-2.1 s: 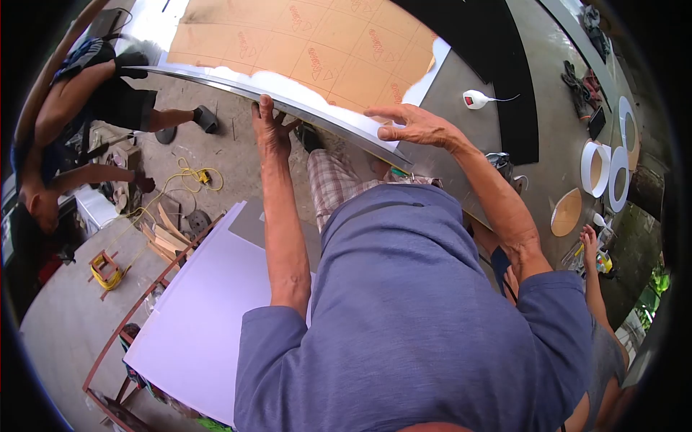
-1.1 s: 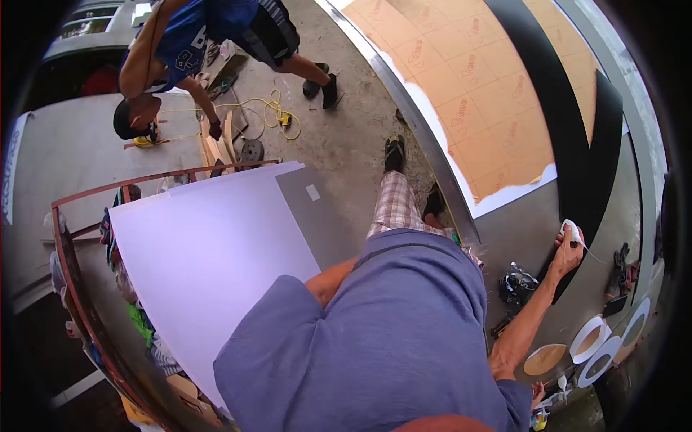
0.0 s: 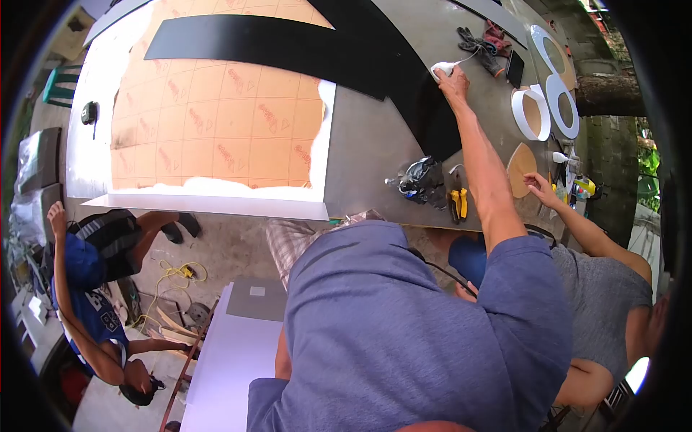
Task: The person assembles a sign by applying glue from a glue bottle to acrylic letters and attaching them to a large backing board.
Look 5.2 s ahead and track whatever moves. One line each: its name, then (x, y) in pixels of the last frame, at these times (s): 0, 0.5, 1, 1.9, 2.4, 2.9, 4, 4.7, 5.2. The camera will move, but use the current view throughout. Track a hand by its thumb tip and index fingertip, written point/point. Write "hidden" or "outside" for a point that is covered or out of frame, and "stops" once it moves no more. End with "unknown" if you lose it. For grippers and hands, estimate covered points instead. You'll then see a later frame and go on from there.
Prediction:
long narrow glossy black strip: (205, 204) (205, 204) (205, 204) (202, 191) stops
left hand: (300, 264)/(301, 266) (299, 273)/(299, 274) (234, 250)/(235, 248) (176, 219)/(197, 205) (166, 214)/(186, 199) (234, 256)/(239, 255) (239, 264)/(236, 260) (236, 243)/(232, 238) (211, 246)/(208, 240)
right hand: (435, 69)/(445, 66) (435, 82)/(437, 79) (340, 153)/(338, 148) (366, 182)/(365, 176) (367, 183)/(365, 176) (332, 256)/(334, 249) (339, 248)/(339, 247) (338, 269)/(339, 267) (327, 277)/(327, 275)

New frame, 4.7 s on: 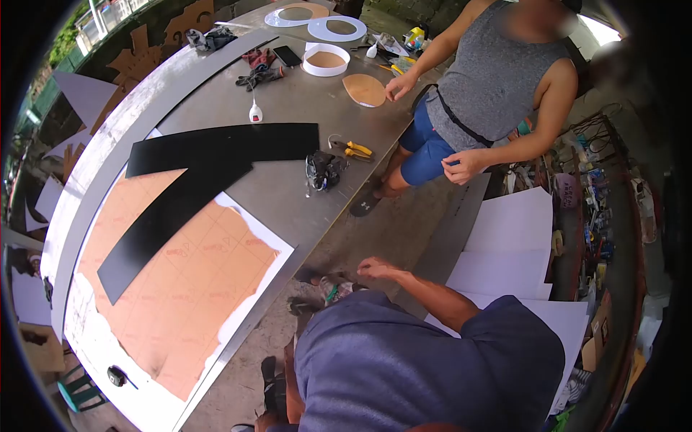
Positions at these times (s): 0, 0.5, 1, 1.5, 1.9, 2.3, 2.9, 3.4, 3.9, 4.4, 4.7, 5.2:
long narrow glossy black strip: (243, 324) (243, 324) (243, 324) (243, 324) (243, 324) (243, 324) (255, 321) (245, 330) (250, 337) (256, 334) (256, 334) (240, 340)
left hand: (294, 342)/(289, 344) (283, 362)/(278, 363) (278, 387)/(271, 386) (272, 399)/(267, 395) (221, 398)/(220, 394) (200, 412)/(201, 404) (190, 402)/(195, 390) (183, 395)/(188, 382) (200, 395)/(200, 388) (203, 403)/(198, 389) (205, 405)/(199, 389) (174, 405)/(167, 385)
right hand: (357, 271)/(358, 271) (362, 286)/(362, 286) (365, 294)/(363, 292) (362, 285)/(358, 283) (352, 288)/(351, 287) (349, 266)/(348, 266) (341, 234)/(339, 233) (284, 215)/(281, 211) (266, 224)/(267, 222) (271, 211)/(272, 210) stops

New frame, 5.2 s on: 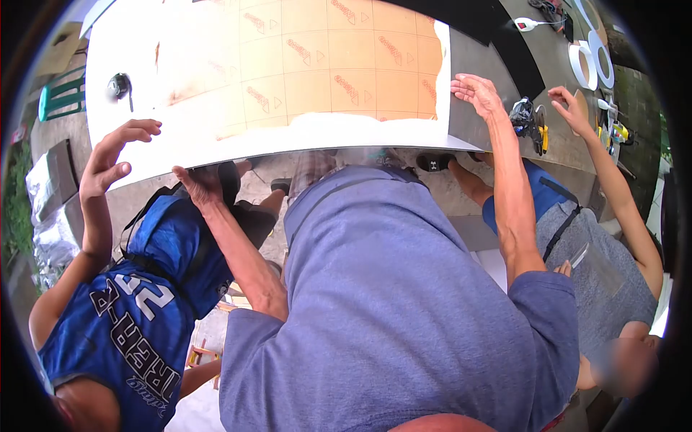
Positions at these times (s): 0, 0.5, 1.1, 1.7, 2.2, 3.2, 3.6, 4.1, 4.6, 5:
left hand: (139, 161)/(153, 125) (133, 135)/(142, 118) (175, 170)/(183, 153) (179, 178)/(190, 160) (184, 180)/(190, 158) stops
right hand: (461, 76)/(456, 77) (468, 155)/(468, 149) (408, 206)/(405, 203) (404, 215)/(402, 212) (401, 209)/(399, 206) (390, 212)/(388, 208) (386, 214)/(385, 210) (383, 221)/(382, 217) stops

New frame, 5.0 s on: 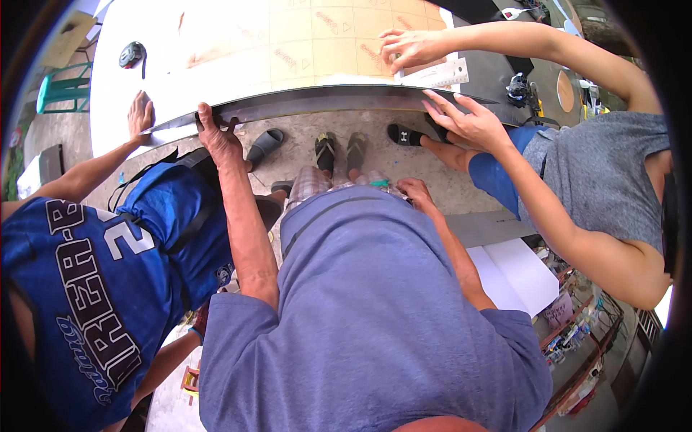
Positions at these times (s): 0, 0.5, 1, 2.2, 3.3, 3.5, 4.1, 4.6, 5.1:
long narrow glossy black strip: (320, 93) (320, 91) (322, 91) (291, 96) (281, 96) stops
left hand: (203, 108)/(207, 104) (202, 107)/(205, 106) (199, 106)/(207, 105) (201, 113)/(197, 114) (195, 110)/(193, 112) stops
right hand: (399, 184)/(397, 184) (450, 130)/(437, 126) (477, 106)/(457, 92) (337, 85)/(300, 93) (311, 86)/(277, 97) (307, 85)/(272, 98) (307, 91)/(276, 99) (301, 106)/(279, 104) (301, 108)/(279, 105)

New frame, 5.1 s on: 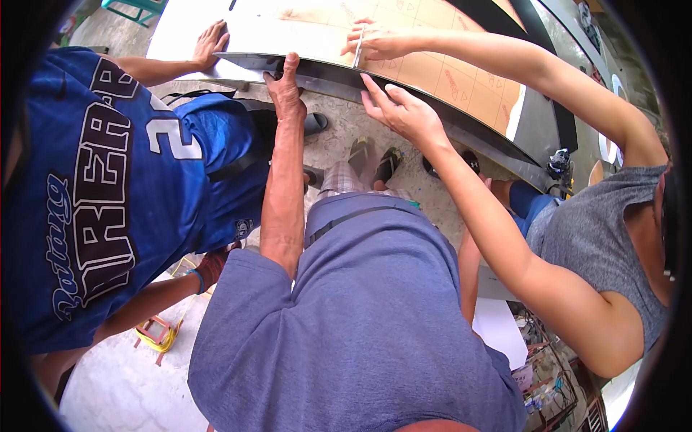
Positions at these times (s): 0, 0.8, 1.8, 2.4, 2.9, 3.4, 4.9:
long narrow glossy black strip: (375, 83) (365, 94) (372, 85) (371, 81) (376, 82) (393, 102) (393, 102)
left hand: (297, 56)/(274, 61) (287, 71)/(265, 73) (291, 59)/(274, 64) (285, 58)/(265, 71) (279, 64)/(271, 69) (300, 110)/(303, 104) (354, 131)/(354, 87)
right hand: (390, 100)/(371, 88) (384, 106)/(365, 96) (394, 88)/(361, 85) (390, 83)/(361, 80) (389, 89)/(365, 82) (395, 89)/(371, 85) (389, 108)/(362, 102)

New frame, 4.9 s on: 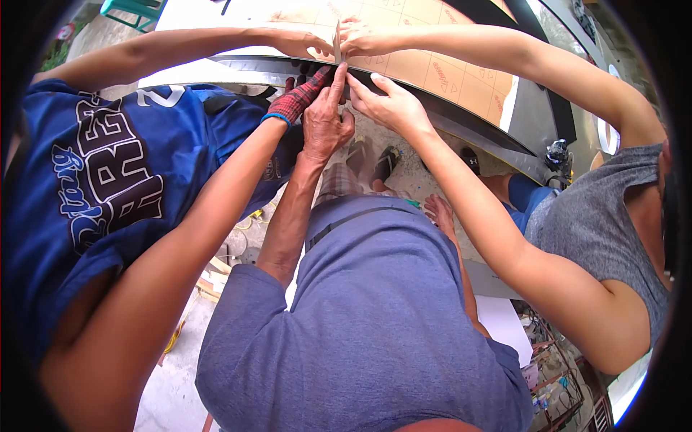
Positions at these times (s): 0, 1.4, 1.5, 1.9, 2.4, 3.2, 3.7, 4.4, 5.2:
large black acrylic letter Y: (519, 22) (519, 22) (519, 22) (519, 22) (519, 22) (524, 28) (524, 31) (560, 1) (519, 95)
left hand: (344, 109)/(343, 64) (356, 195)/(345, 178) (354, 196)/(347, 180) (338, 197)/(331, 194) (329, 200)/(326, 201) (343, 202)/(336, 202) (353, 187)/(341, 189) (408, 51)/(387, 42) (403, 101)/(396, 76)
right hand: (379, 88)/(352, 82) (434, 212)/(429, 211) (436, 214)/(432, 213) (428, 225)/(426, 219) (513, 86)/(513, 70) (493, 41)/(504, 11) (492, 36)/(504, 8) outside (516, 67)/(521, 63)

